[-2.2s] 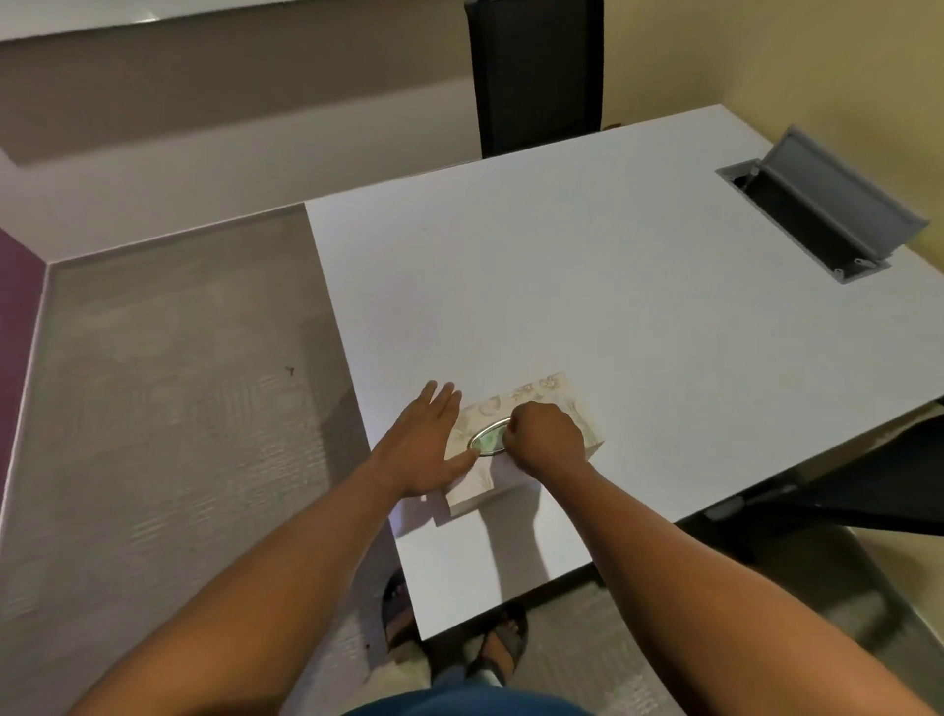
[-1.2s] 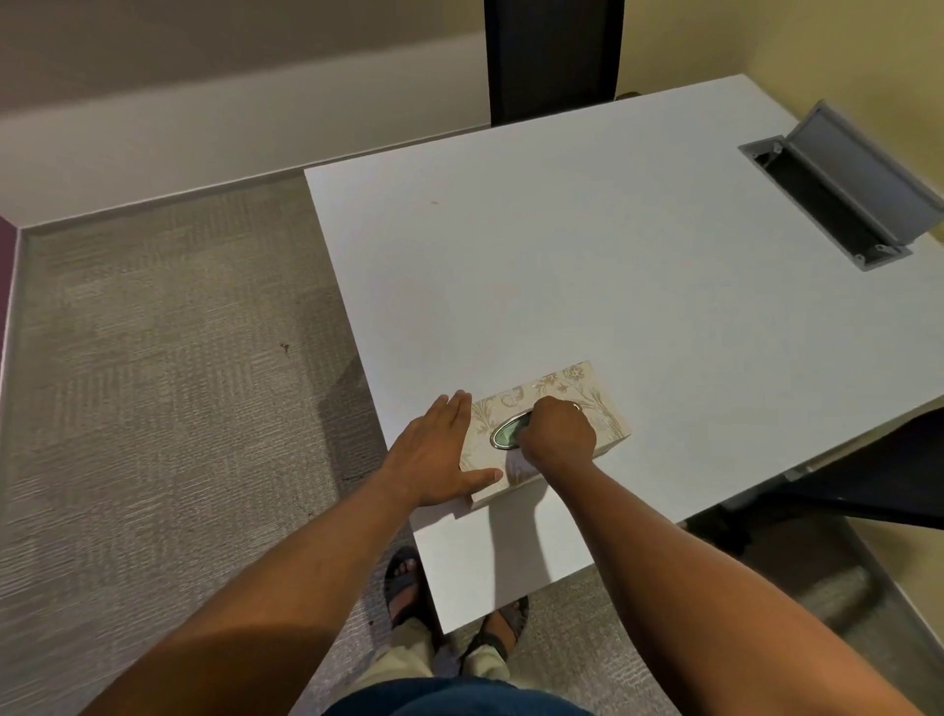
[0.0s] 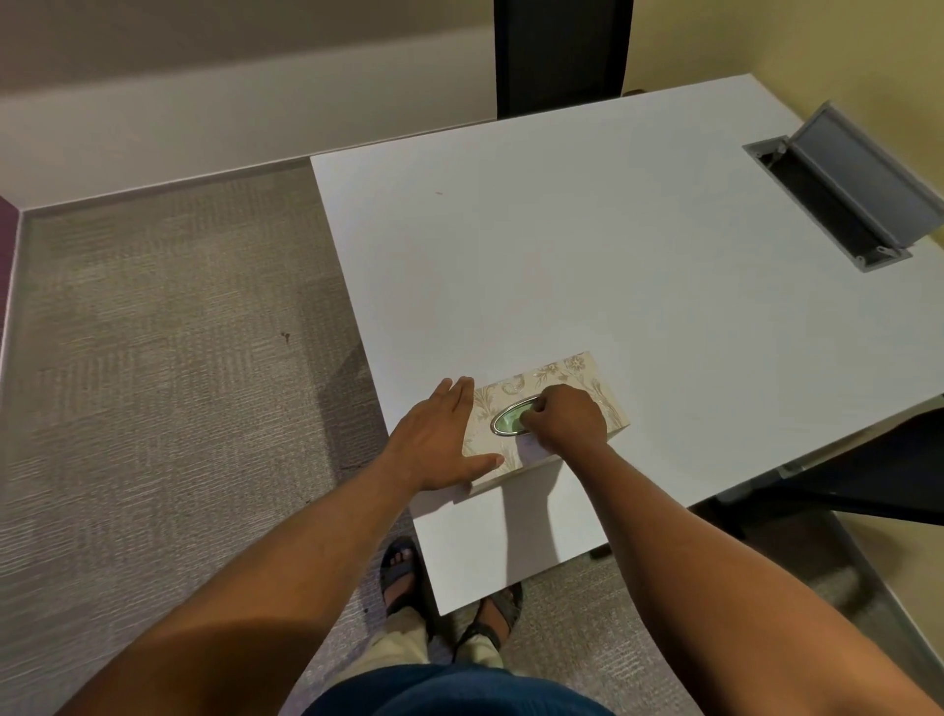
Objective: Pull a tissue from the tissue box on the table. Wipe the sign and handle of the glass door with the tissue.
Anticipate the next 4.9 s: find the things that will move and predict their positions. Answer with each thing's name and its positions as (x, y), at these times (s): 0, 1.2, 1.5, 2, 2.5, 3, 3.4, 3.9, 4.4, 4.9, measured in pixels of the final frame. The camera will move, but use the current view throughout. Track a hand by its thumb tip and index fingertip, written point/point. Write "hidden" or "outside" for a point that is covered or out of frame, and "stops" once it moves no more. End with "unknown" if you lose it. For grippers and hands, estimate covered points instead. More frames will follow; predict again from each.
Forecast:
white paper tissue: hidden hidden (545, 416) (533, 415) (613, 399) (782, 517) outside outside hidden hidden
left hand: (498, 455)/(467, 375) (514, 472)/(487, 379) (513, 470)/(484, 380) (514, 469)/(479, 376) (559, 431)/(555, 396) (765, 550)/(753, 511) outside outside unknown
right hand: (534, 418)/(539, 421) (543, 414)/(554, 428) (546, 405)/(561, 422) (548, 391)/(553, 401) (647, 377)/(639, 398) (823, 508)/(809, 500) outside outside unknown

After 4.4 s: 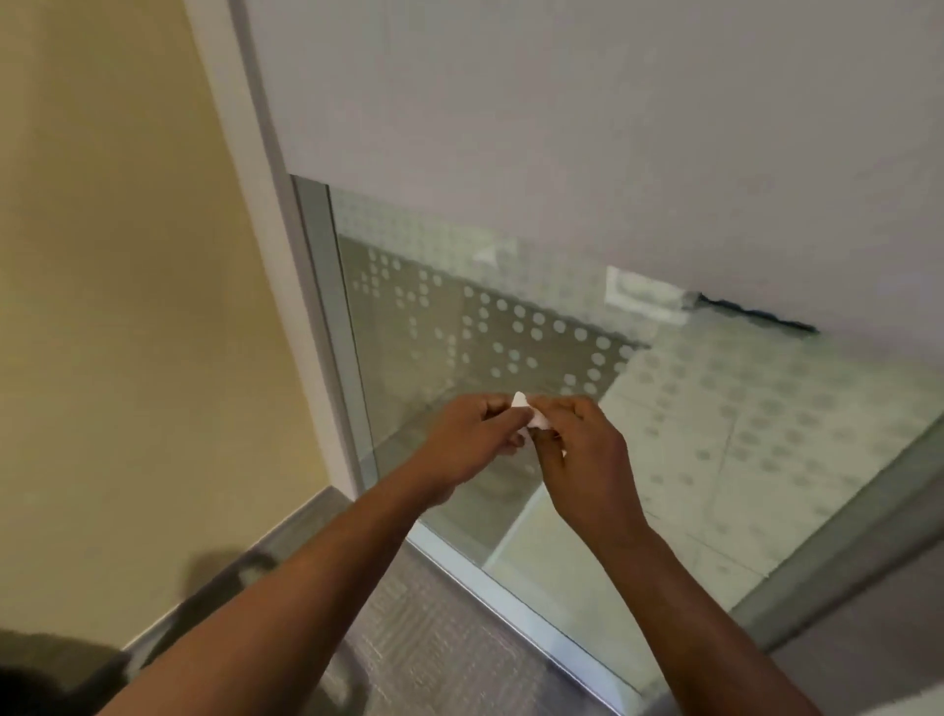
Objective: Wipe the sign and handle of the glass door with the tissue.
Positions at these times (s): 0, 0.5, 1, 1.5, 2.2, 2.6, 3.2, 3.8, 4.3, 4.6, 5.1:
white paper tissue: (528, 412) (766, 336) outside outside outside outside outside outside outside outside outside
left hand: (524, 410)/(541, 416) (746, 326)/(732, 350) outside outside outside outside outside outside outside stops
right hand: (544, 434)/(528, 402) (765, 342)/(765, 324) outside outside outside outside outside outside outside outside outside

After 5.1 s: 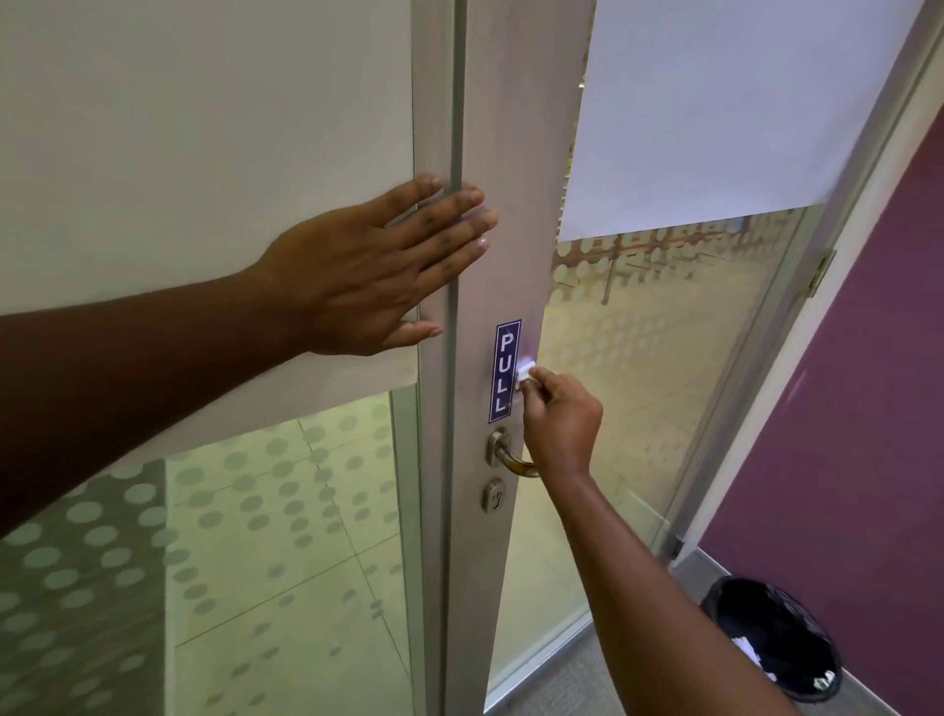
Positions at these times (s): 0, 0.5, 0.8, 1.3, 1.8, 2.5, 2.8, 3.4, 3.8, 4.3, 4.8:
white paper tissue: (525, 371) (549, 297) (531, 318) (533, 322) (523, 343) (528, 384) (525, 380) (537, 381) (528, 340) (520, 379) (524, 335)
right hand: (529, 384)/(530, 370) (558, 304)/(557, 288) (533, 328)/(532, 310) (540, 326)/(540, 308) (530, 351)/(526, 335) (525, 393)/(540, 372) (524, 378)/(531, 372) (541, 370)/(545, 373) (529, 338)/(537, 329) (524, 371)/(525, 362) (527, 331)/(530, 325)

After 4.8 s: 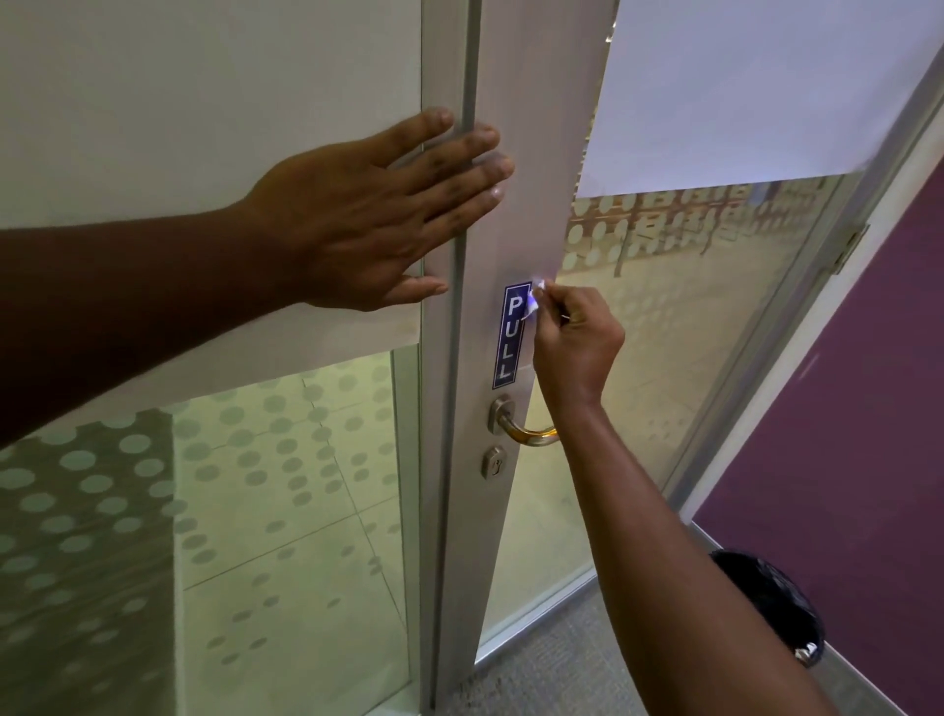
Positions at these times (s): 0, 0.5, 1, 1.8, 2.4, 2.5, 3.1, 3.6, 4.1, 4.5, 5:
white paper tissue: (534, 298) (544, 334) (524, 334) (589, 390) (593, 409) (593, 414) (590, 405) (584, 425) (583, 403) (585, 423) (570, 430)
left hand: (458, 279)/(503, 161) (458, 277)/(502, 161) (458, 273)/(503, 157) (451, 275)/(503, 155) (447, 273)/(499, 165) (450, 269)/(499, 162) (446, 278)/(500, 170) (450, 280)/(504, 165) (468, 293)/(524, 174) (487, 361)/(526, 262) (473, 361)/(514, 266)
right hand: (538, 294)/(541, 288) (553, 317)/(551, 312) (531, 326)/(533, 315) (588, 379)/(581, 374) (594, 405)/(581, 397) (593, 410)/(581, 403) (605, 410)/(585, 398) (590, 429)/(582, 431) (598, 401)/(582, 405) (595, 429)/(581, 430) (573, 439)/(569, 440)

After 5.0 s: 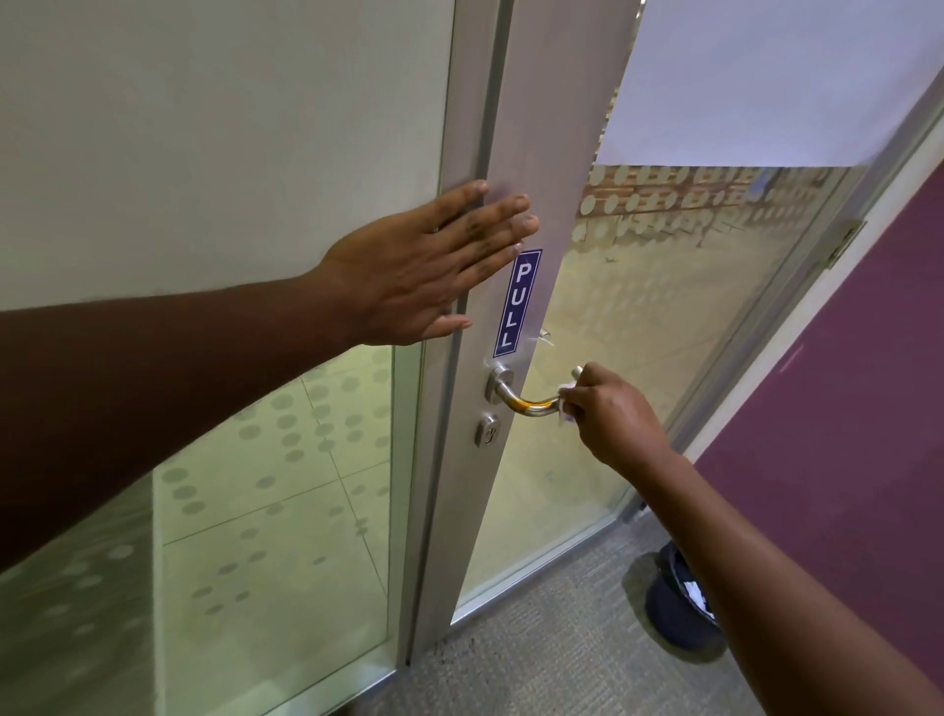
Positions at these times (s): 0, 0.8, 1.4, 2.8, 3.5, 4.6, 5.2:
white paper tissue: (566, 402) (512, 409) (498, 392) (582, 383) (581, 390) (515, 410) (562, 421)
right hand: (569, 410)/(565, 411) (527, 403)/(515, 411) (508, 397)/(503, 390) (593, 380)/(583, 387) (577, 403)/(573, 378) (511, 415)/(507, 395) (556, 428)/(558, 419)

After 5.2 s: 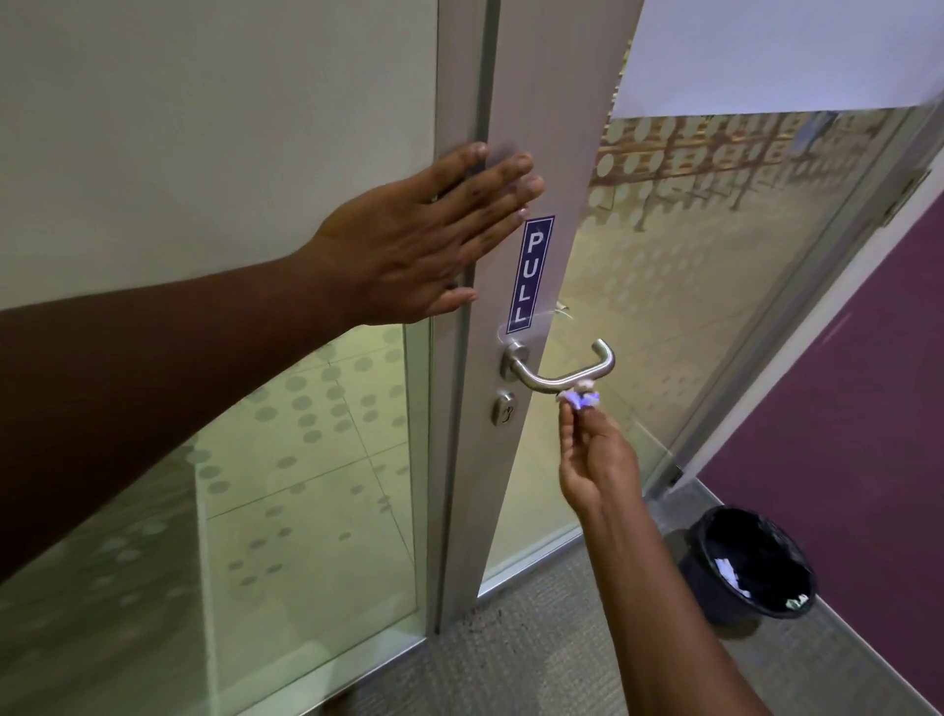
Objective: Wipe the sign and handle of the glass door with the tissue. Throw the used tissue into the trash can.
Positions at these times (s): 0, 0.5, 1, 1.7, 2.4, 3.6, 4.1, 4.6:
white paper tissue: (580, 399) (518, 363) (569, 374) (533, 368) (606, 354) (597, 403) (650, 424) (754, 453)
left hand: (492, 292)/(535, 186) (492, 292)/(533, 188) (494, 289)/(536, 183) (493, 289)/(534, 182) (491, 291)/(533, 185) (525, 314)/(541, 201) (603, 415)/(594, 338) (705, 468)/(693, 410)
right hand: (573, 406)/(575, 396) (536, 371)/(522, 370) (595, 378)/(572, 375) (556, 367)/(551, 388) (612, 363)/(601, 356) (604, 403)/(599, 398) (654, 422)/(644, 411) (761, 455)/(751, 451)

